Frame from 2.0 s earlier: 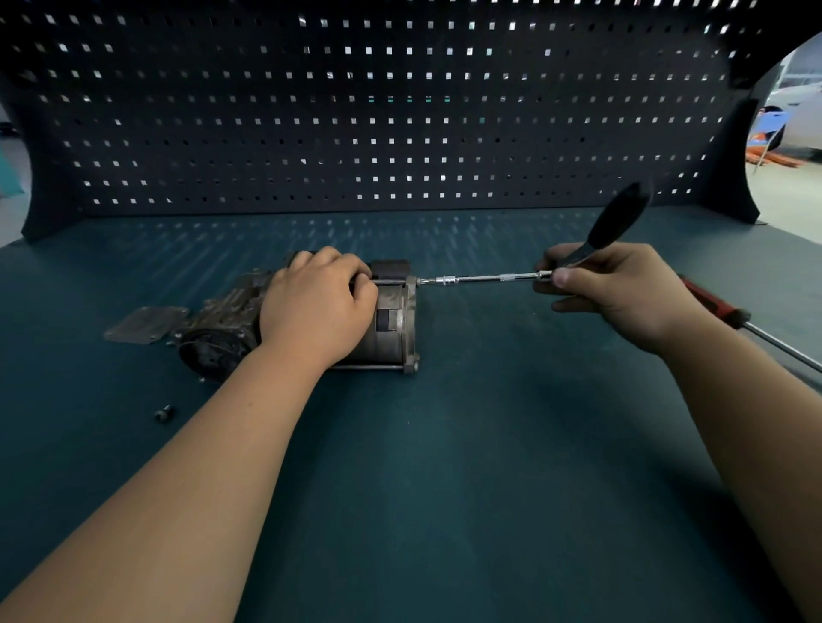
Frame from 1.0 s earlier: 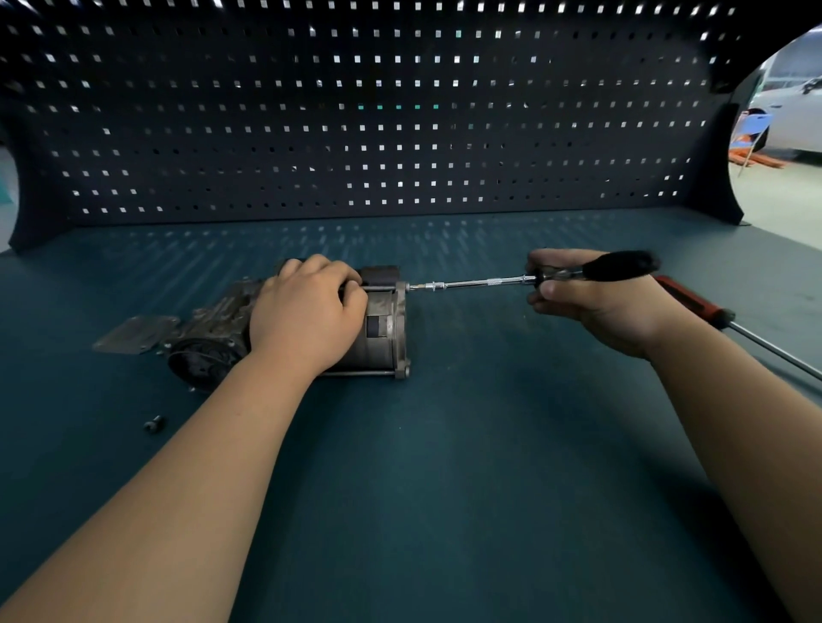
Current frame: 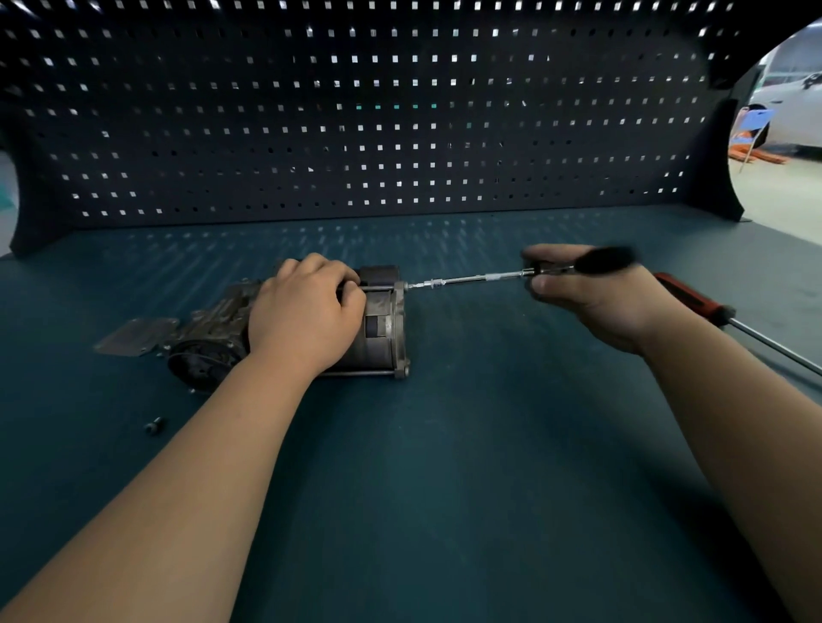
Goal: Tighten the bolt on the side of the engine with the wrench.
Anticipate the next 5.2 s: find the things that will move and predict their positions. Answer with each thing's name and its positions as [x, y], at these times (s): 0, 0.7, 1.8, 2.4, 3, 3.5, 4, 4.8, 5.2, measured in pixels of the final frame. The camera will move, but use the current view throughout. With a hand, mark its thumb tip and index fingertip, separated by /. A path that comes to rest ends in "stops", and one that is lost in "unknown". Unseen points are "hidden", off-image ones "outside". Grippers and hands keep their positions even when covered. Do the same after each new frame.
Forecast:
ratchet wrench with black handle and extension: [542, 270] [543, 287] [545, 274] [538, 267] [544, 283] [540, 271] [543, 273] [538, 279] [538, 266]
right hand: [528, 281]/[519, 260] [530, 253]/[533, 296] [535, 243]/[534, 273] [529, 275]/[521, 255] [533, 247]/[536, 289] [531, 279]/[523, 262] [533, 265]/[531, 275] [528, 286]/[520, 276] [540, 282]/[525, 252]

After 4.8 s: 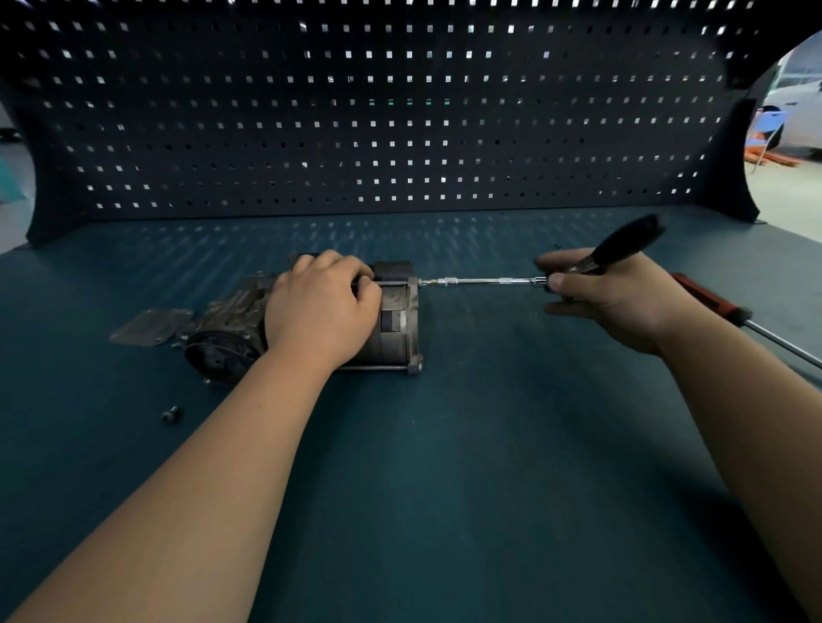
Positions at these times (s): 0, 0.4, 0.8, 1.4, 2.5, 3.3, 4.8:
right hand: [543, 284]/[535, 273] [556, 279]/[542, 249] [557, 265]/[553, 272] [548, 258]/[539, 278] [545, 255]/[533, 289] [548, 267]/[548, 277] [548, 243]/[549, 289]

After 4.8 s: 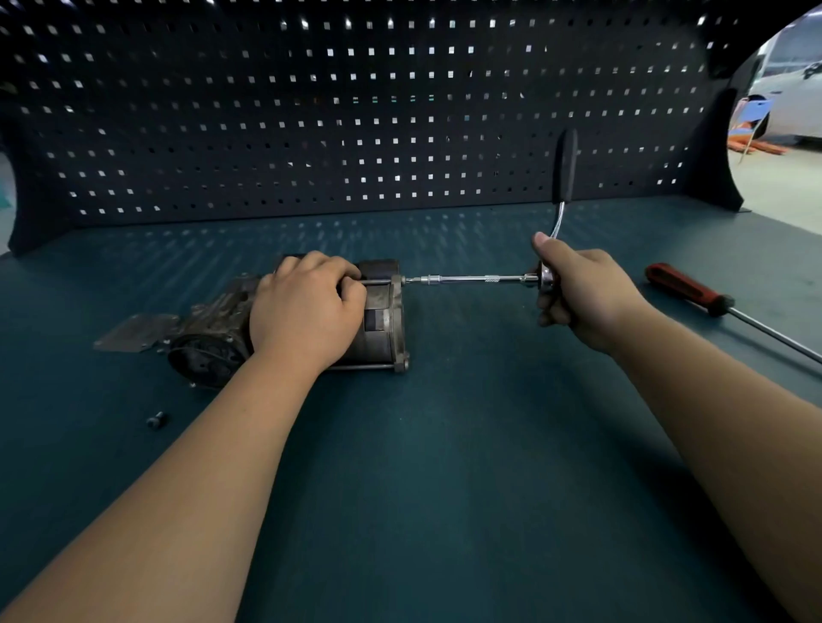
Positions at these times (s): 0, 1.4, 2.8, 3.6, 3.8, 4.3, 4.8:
ratchet wrench with black handle and extension: [545, 272] [543, 268] [540, 329] stops
right hand: [531, 236]/[534, 283] [530, 242]/[536, 268] [518, 313]/[517, 329] stops

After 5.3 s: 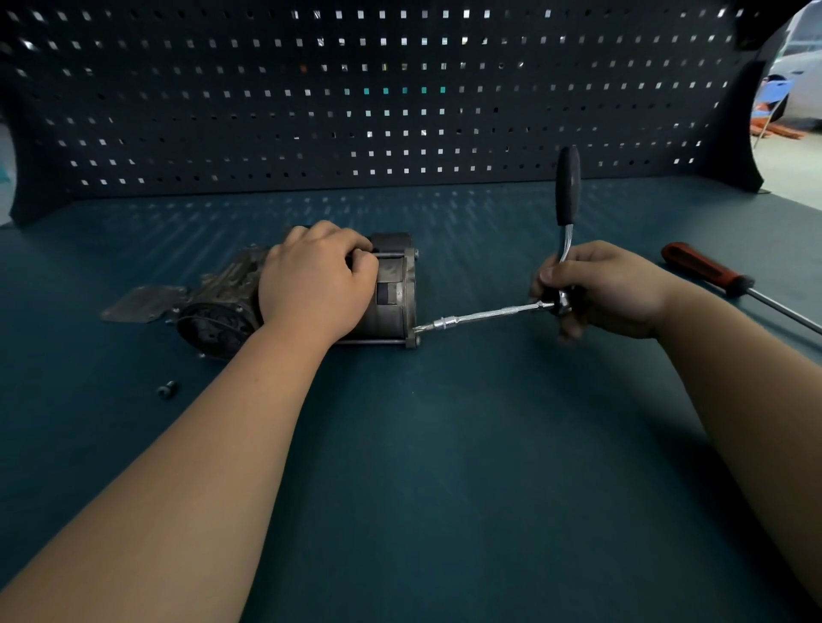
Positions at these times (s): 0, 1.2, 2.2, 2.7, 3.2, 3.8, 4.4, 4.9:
ratchet wrench with black handle and extension: [561, 298] [554, 295] [552, 300] [559, 312] [564, 319] [563, 331] [561, 324] [564, 335]
right hand: [536, 280]/[535, 298] [530, 276]/[528, 293] [531, 282]/[528, 299] [530, 290]/[536, 321] [547, 308]/[537, 313] [546, 334]/[549, 336] [553, 342]/[536, 316] [545, 310]/[557, 345]

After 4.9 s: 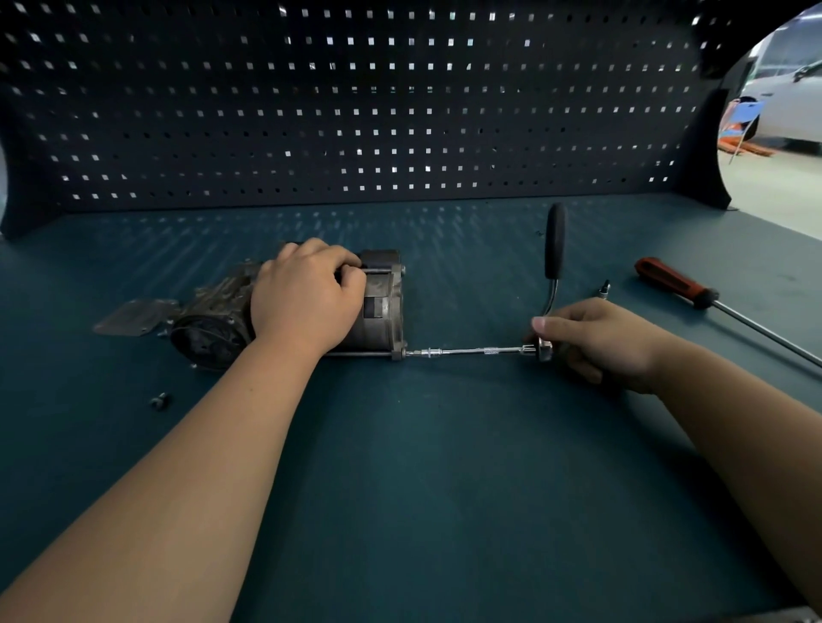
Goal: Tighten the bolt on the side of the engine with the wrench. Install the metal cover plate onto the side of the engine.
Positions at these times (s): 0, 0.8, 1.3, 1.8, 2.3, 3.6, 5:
ratchet wrench with black handle and extension: [542, 346] [536, 257] [521, 274] [516, 294] [538, 294] [441, 307] [491, 322]
gray cylindrical metal engine: [293, 311] [293, 309] [339, 297] [361, 292] [381, 275] stops
square metal cover plate: [135, 317] [135, 317] [135, 317] [135, 317] [140, 315] [133, 386] [200, 378]
thin black rubber O-ring: hidden [206, 346] [266, 345] [294, 328] [322, 310] stops
left hand: [346, 263]/[355, 262] [348, 268]/[356, 266] [394, 243]/[386, 242] [338, 301]/[322, 255] [156, 326]/[126, 295] [185, 334]/[165, 358] [232, 319]/[221, 345]
right hand: [524, 321]/[536, 355] [541, 233]/[531, 267] [519, 275]/[524, 280] [513, 285]/[518, 288] [539, 282]/[536, 291] [458, 326]/[502, 345] [219, 389]/[272, 412]

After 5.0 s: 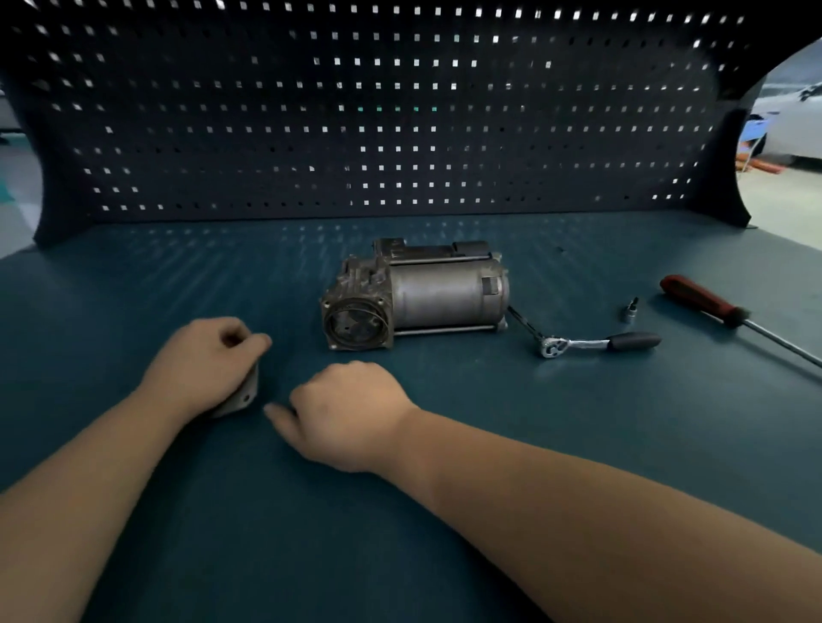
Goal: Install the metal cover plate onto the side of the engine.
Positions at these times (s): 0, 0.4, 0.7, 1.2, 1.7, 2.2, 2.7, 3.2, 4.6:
square metal cover plate: [236, 389] [308, 357] [336, 331] [366, 326] [382, 321] [359, 331] [354, 360] [405, 332] [435, 322]
thin black rubber O-ring: [356, 324] [356, 324] hidden hidden hidden hidden hidden hidden [336, 354]
left hand: [267, 331]/[255, 357] [308, 290]/[304, 325] [346, 287]/[328, 288] [329, 286]/[320, 262] [325, 303]/[312, 296] [338, 335]/[344, 334] [333, 385]/[337, 355] [346, 348]/[342, 349] [314, 335]/[326, 320]
right hand: [262, 401]/[311, 425] [482, 311]/[468, 318] [380, 314]/[388, 334] [384, 326]/[406, 328] [409, 307]/[427, 325] [402, 328]/[402, 299] [379, 369]/[402, 372] [424, 306]/[440, 326] [456, 307]/[482, 320]

